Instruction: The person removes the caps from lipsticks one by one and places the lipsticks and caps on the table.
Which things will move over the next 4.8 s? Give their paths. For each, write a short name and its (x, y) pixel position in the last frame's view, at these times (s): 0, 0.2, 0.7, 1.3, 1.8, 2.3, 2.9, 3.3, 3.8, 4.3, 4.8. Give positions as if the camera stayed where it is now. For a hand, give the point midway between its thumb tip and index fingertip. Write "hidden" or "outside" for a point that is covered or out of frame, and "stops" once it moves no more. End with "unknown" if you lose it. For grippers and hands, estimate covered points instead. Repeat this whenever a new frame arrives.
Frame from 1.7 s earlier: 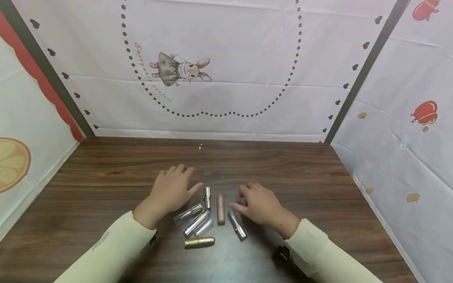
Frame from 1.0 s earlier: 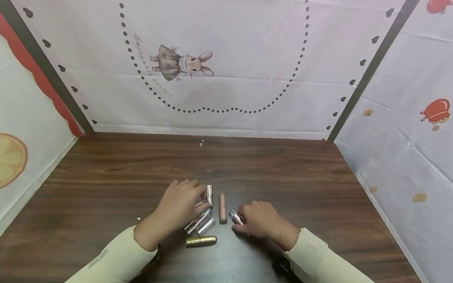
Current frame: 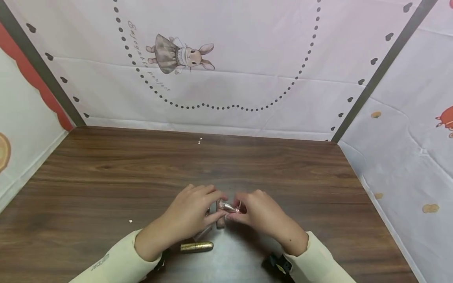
red lipstick in rose-gold tube: (234, 209) (234, 209) (233, 207) (233, 206) (233, 206) (233, 208) (237, 203) (238, 203) (239, 201) (240, 200) (247, 198)
clear lipstick cap: (226, 206) (224, 207) (221, 206) (219, 205) (219, 205) (218, 206) (215, 198) (215, 198) (216, 197) (214, 197) (220, 192)
left hand: (218, 206) (218, 206) (215, 205) (215, 205) (214, 205) (214, 208) (209, 201) (207, 200) (206, 198) (204, 196) (214, 192)
right hand: (223, 213) (223, 212) (223, 211) (223, 209) (223, 210) (223, 212) (226, 207) (227, 206) (228, 205) (229, 204) (236, 202)

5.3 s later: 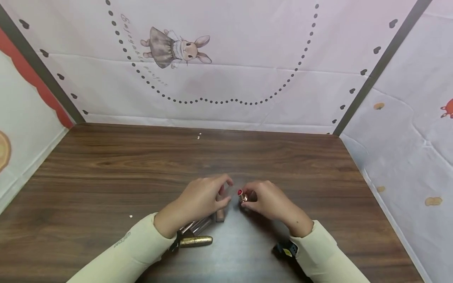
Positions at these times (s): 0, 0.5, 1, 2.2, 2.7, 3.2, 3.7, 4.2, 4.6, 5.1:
red lipstick in rose-gold tube: (242, 197) (238, 196) (234, 188) (229, 188) stops
pink lipstick tube: (220, 216) (220, 216) (220, 216) (215, 217) (215, 215) (220, 204) (225, 203) (225, 204) (224, 203) (231, 200)
frosted pink lipstick cap: hidden hidden hidden (215, 204) (214, 204) (218, 190) (224, 186) (224, 190) (224, 193) (219, 196)
left hand: (223, 191) (220, 196) (217, 189) (208, 213) (208, 209) (212, 196) (218, 195) (217, 197) (214, 198) (212, 196)
right hand: (231, 200) (226, 200) (224, 195) (229, 207) (228, 208) (222, 194) (218, 183) (216, 193) (216, 197) (211, 198)

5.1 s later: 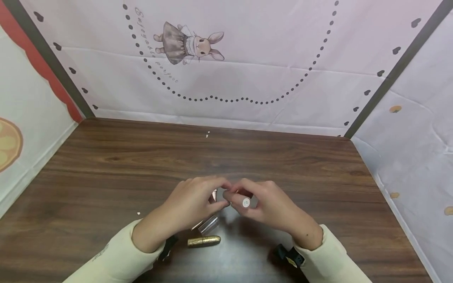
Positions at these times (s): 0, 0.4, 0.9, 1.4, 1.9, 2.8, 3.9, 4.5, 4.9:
pink lipstick tube: (243, 201) (247, 189) (244, 189) (240, 193) (240, 195) (244, 199) (244, 204) stops
frosted pink lipstick cap: (231, 197) (226, 190) (224, 185) (222, 193) (221, 193) (223, 197) (225, 202) stops
left hand: (222, 196) (215, 193) (217, 186) (221, 194) (220, 195) (223, 200) (226, 205) stops
right hand: (222, 198) (228, 191) (227, 192) (224, 196) (224, 197) (227, 204) (229, 207) (227, 209) (228, 211)

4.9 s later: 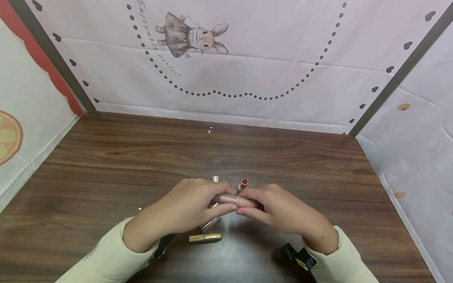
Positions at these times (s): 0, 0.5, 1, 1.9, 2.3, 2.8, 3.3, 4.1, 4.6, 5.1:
pink lipstick tube: (247, 203) (249, 206) (246, 200) (246, 200) (246, 201) (246, 199) (245, 199) (244, 196) stops
frosted pink lipstick cap: (227, 199) (229, 203) (219, 194) (224, 192) (229, 197) stops
red lipstick in shiny metal tube: (215, 180) (215, 180) (215, 180) (215, 180) (215, 180) (215, 180) (215, 180) (218, 194) (218, 190) (205, 177)
left hand: (226, 203) (228, 207) (220, 198) (216, 195) (222, 205) (223, 203) (219, 195) (207, 183) (204, 186) (194, 179)
right hand: (231, 210) (231, 212) (237, 207) (232, 205) (232, 206) (234, 203) (234, 201) (237, 200) (233, 199) (242, 202)

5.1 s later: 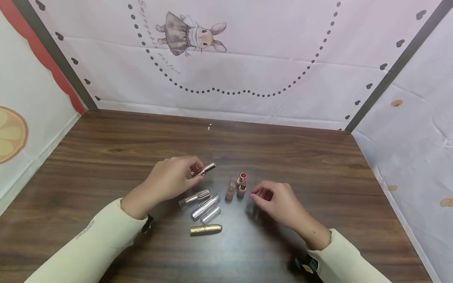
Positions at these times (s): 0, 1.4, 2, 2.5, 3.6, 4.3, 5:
red lipstick in shiny metal tube: (206, 169) (234, 195) (244, 202) stops
clear lipstick cap: (211, 215) hidden (214, 210) (214, 211) (222, 206) (227, 202) (228, 200)
left hand: (195, 174) (219, 202) (208, 208) (207, 210) (217, 205) (220, 205) (221, 203)
right hand: (241, 195) (220, 202) (231, 206) stops

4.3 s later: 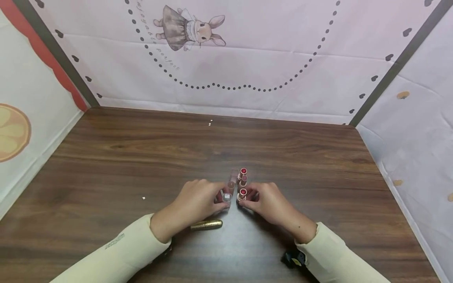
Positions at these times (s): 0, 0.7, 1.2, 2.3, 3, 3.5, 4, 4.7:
gold lipstick tube: (197, 226) (197, 226) (197, 226) hidden (235, 208) (239, 207) (239, 207) (234, 208)
gold bullet-shaped lipstick cap: (214, 224) (214, 224) (214, 224) (220, 213) (235, 200) (231, 201) (228, 203) (222, 194)
left hand: (220, 201) (221, 199) (214, 198) (210, 216) (230, 200) (229, 203) (225, 205) (220, 196)
right hand: (232, 201) (233, 201) (236, 200) (230, 224) (223, 205) (224, 207) (223, 207) (226, 214)

